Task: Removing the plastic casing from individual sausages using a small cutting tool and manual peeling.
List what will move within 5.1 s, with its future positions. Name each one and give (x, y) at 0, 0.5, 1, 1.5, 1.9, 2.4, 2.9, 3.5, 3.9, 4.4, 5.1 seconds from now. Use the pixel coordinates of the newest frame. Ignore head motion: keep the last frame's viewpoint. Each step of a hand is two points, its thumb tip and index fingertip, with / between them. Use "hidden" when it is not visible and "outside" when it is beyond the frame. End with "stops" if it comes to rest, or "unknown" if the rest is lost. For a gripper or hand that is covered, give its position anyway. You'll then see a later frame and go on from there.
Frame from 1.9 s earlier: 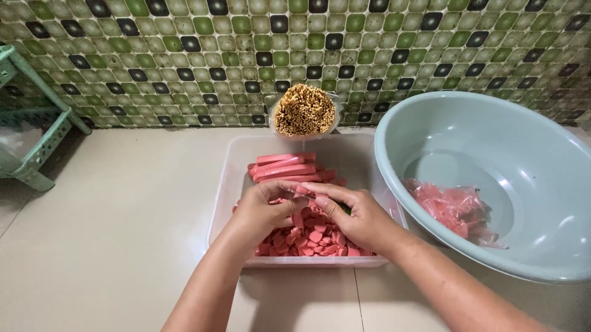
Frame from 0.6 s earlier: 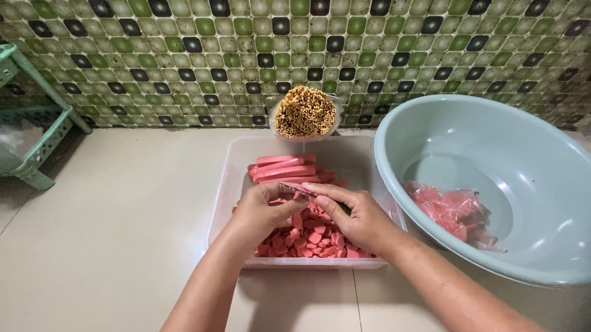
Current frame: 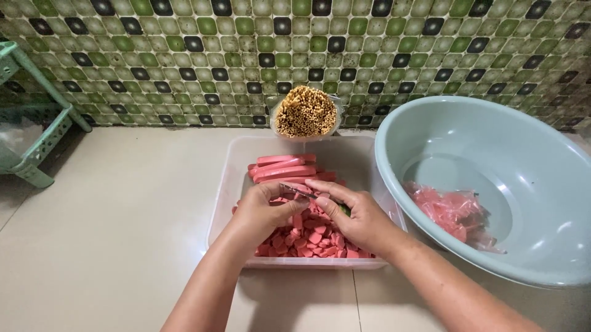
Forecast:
pink sausage: (297, 204) (298, 205) (298, 205) (298, 205) (297, 206) (280, 193) (295, 196) (296, 202) (296, 203) (298, 203) (290, 199)
left hand: (313, 205)/(307, 194) (315, 204)/(311, 194) (318, 201)/(311, 194) (317, 205)/(311, 195) (318, 205)/(313, 191) (284, 180)/(292, 181) (303, 191)/(304, 187) (312, 199)/(310, 189) (312, 201)/(309, 188) (317, 202)/(313, 192) (294, 189)/(298, 185)
right hand: (318, 197)/(305, 179) (321, 199)/(312, 183) (321, 201)/(312, 184) (322, 200)/(315, 182) (322, 200)/(314, 184) (329, 195)/(310, 192) (326, 192)/(310, 174) (322, 196)/(303, 185) (321, 197)/(303, 183) (321, 199)/(312, 178) (322, 198)/(301, 188)

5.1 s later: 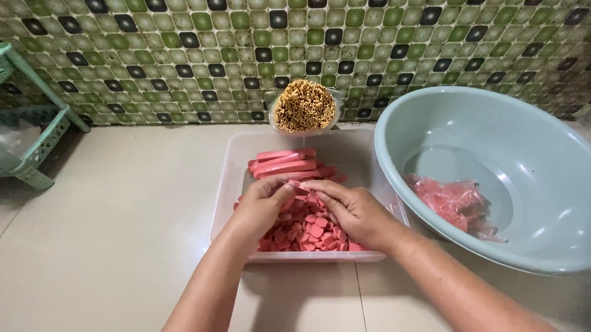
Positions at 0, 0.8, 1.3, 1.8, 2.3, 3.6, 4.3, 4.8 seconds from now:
left hand: (292, 186)/(297, 182) (283, 186)/(292, 188) (310, 200)/(311, 188) (311, 202)/(309, 189) (311, 201)/(308, 187) (315, 200)/(312, 188) (305, 193)/(311, 179) (313, 199)/(312, 187)
right hand: (320, 194)/(299, 184) (318, 198)/(304, 188) (320, 193)/(303, 179) (321, 194)/(307, 178) (320, 196)/(311, 177) (317, 192)/(298, 178) (315, 200)/(303, 179) (319, 194)/(304, 179)

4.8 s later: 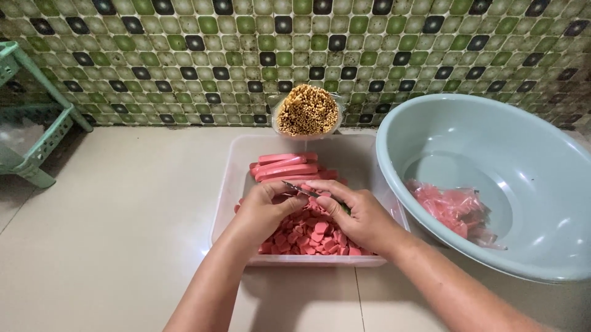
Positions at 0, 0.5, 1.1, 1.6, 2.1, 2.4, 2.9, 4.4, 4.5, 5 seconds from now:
small knife with green handle: (319, 196) (319, 197) (319, 196) (319, 194) (320, 194) (314, 212) (312, 208) (318, 198) stops
pink sausage: (296, 196) (297, 196) (297, 196) (301, 196) (296, 192) (287, 187) (288, 187) (294, 197) stops
left hand: (313, 200)/(312, 188) (315, 198)/(313, 187) (316, 202)/(312, 187) (321, 203)/(318, 191) (305, 191)/(306, 181) (283, 182)/(295, 174) (284, 181)/(297, 174) (312, 196)/(308, 185) stops
right hand: (320, 195)/(304, 180) (320, 196)/(306, 183) (320, 194)/(305, 180) (320, 194)/(307, 177) (322, 193)/(304, 180) (313, 207)/(298, 206) (315, 207)/(295, 198) (317, 197)/(299, 179) (317, 195)/(299, 178) (319, 202)/(310, 177)

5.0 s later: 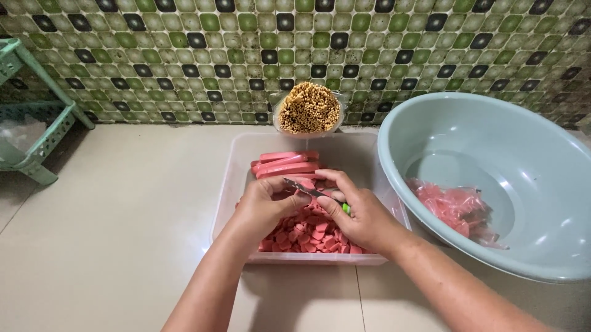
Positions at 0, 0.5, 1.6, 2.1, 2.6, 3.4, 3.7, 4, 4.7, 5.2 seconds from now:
left hand: (317, 196)/(312, 183) (320, 203)/(316, 188) (311, 188)/(312, 181) (312, 191)/(309, 183) (314, 191)/(309, 184) (319, 198)/(314, 187) (289, 182)/(296, 182) (299, 181)/(301, 178) (311, 194)/(310, 188) (316, 197)/(312, 187)
right hand: (322, 200)/(312, 175) (321, 192)/(304, 167) (321, 191)/(304, 175) (323, 192)/(306, 175) (320, 197)/(307, 174) (320, 193)/(305, 171) (323, 192)/(307, 182) (317, 202)/(306, 188) (323, 194)/(306, 180) (321, 202)/(311, 178)

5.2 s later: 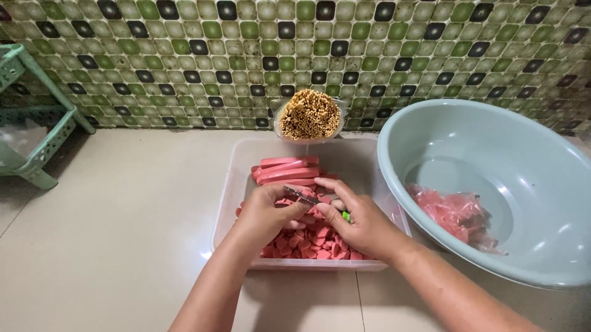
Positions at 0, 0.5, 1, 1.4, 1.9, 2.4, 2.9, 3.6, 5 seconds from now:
pink sausage: (298, 198) (303, 196) (288, 202) (299, 199) (299, 199) (304, 198) (286, 198) (295, 198) (296, 200)
left hand: (315, 204)/(312, 194) (318, 201)/(317, 192) (299, 201)/(300, 195) (311, 200)/(316, 195) (312, 202)/(314, 196) (318, 202)/(318, 198) (297, 202)/(293, 189) (301, 196)/(311, 196) (309, 201)/(314, 193)
right hand: (320, 209)/(311, 184) (322, 204)/(313, 180) (313, 211)/(305, 221) (319, 205)/(304, 186) (317, 208)/(309, 184) (314, 206)/(304, 185) (310, 209)/(319, 227) (318, 202)/(303, 182) (320, 204)/(303, 187)

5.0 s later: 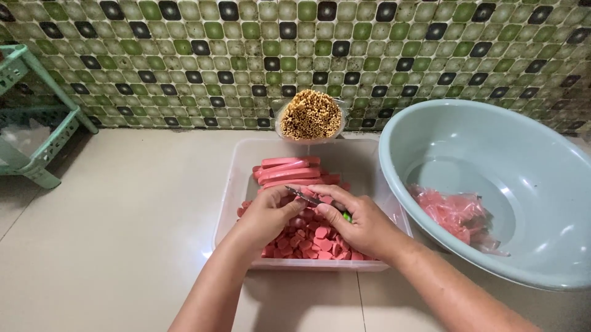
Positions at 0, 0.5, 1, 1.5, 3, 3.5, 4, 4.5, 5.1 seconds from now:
left hand: (311, 200)/(315, 192) (311, 204)/(316, 192) (311, 201)/(317, 189) (313, 203)/(315, 194) (297, 191)/(313, 191) (298, 200)/(311, 196) (305, 197)/(315, 193) (314, 198)/(321, 194) (296, 189)/(299, 184)

